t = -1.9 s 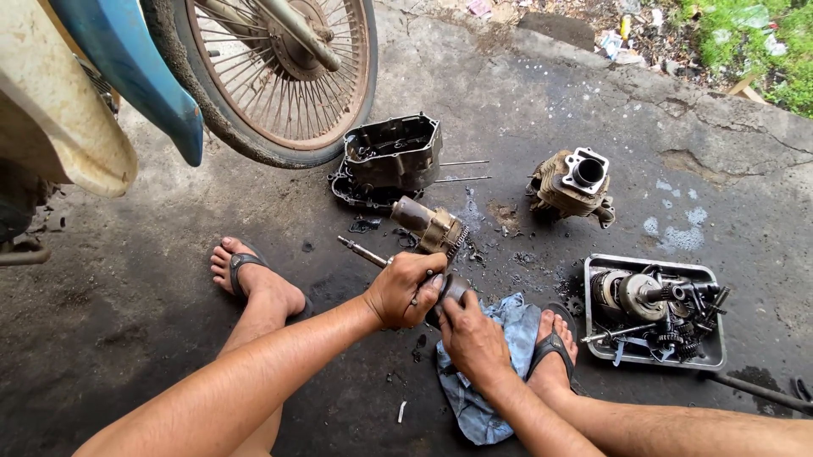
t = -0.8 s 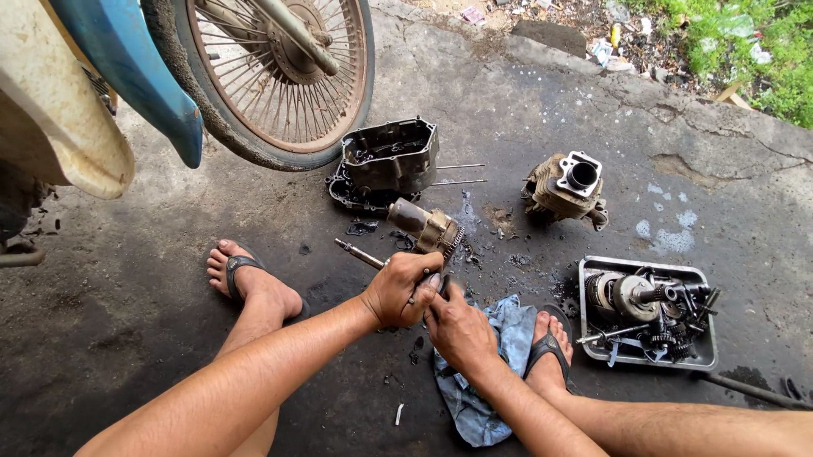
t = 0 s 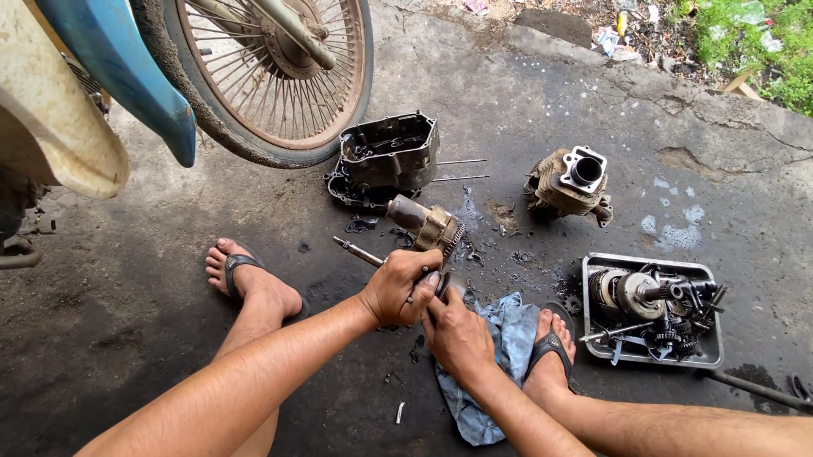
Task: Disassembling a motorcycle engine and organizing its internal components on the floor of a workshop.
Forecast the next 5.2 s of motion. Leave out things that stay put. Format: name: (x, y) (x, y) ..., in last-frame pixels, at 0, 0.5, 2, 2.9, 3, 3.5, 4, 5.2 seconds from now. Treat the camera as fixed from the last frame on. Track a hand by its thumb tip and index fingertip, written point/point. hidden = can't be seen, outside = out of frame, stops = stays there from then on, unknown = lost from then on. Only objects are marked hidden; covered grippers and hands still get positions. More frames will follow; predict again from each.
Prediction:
blue rag: (489, 381) (489, 381) (489, 381) (489, 381) (489, 381) (489, 381) (500, 342) (569, 345)
crankcase half with crankshaft and flywheel: (422, 287) (422, 285) (426, 287) (423, 278) (425, 271) (435, 259) (440, 265) (431, 249)
blue-handled tool: hidden hidden hidden hidden hidden hidden (560, 392) (666, 352)
small metal part: hidden hidden hidden (554, 265) (643, 284) (670, 341) hidden hidden
left hand: (435, 277)/(429, 272) (436, 280)/(429, 273) (435, 282)/(431, 273) (459, 228)/(462, 222) (469, 208)/(470, 203) (507, 182)/(493, 188) (572, 198)/(550, 198) (553, 302)/(561, 285)
right hand: (421, 315)/(425, 300) (422, 308)/(425, 294) (420, 327)/(430, 323) (536, 276)/(560, 268) (618, 288)/(644, 280) (659, 355)/(667, 350) (514, 365)/(510, 356) (628, 288)/(646, 296)

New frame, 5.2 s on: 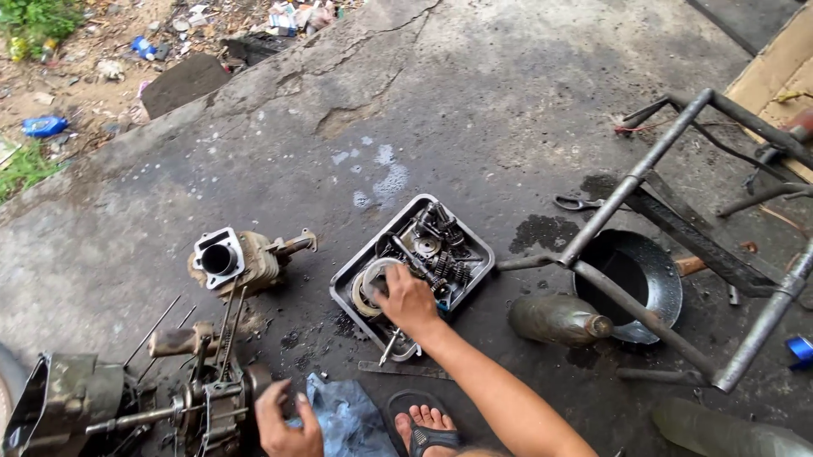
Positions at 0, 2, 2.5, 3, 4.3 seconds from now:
blue rag: (343, 416) hidden (336, 420) (342, 425) (317, 366)
round metal clutch drum: (382, 279) (428, 250) stops
blue-handled tool: (441, 305) (484, 402) (489, 386) hidden (504, 373)
right hand: (368, 289)/(390, 276) (459, 364)/(456, 382) (486, 380)/(477, 367) unknown

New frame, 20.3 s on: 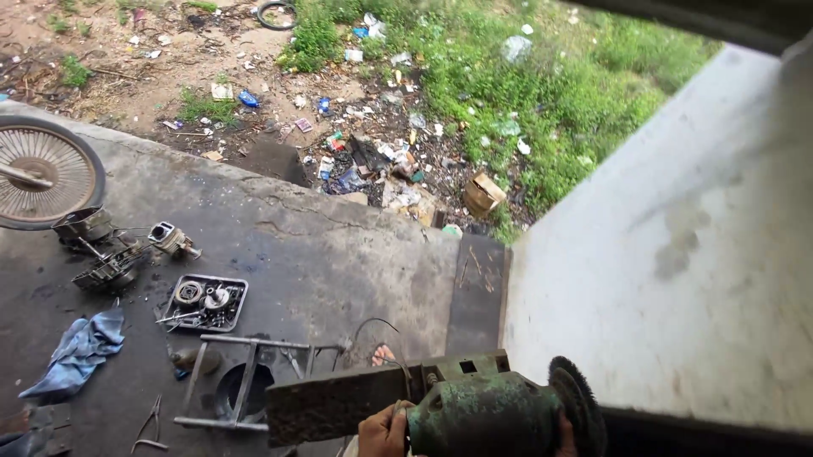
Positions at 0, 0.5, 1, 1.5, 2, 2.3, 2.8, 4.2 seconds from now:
green bench grinder on board: (483, 413) (463, 266) (411, 267) (381, 280) (374, 285) (360, 277) (362, 271) (362, 271)
left hand: (398, 405)/(407, 405) (425, 330)/(439, 323) (434, 328)/(447, 318) (413, 300)/(415, 293) (405, 291)/(404, 286) (412, 289)/(414, 285) (462, 296)/(462, 290) (398, 276)/(397, 271)

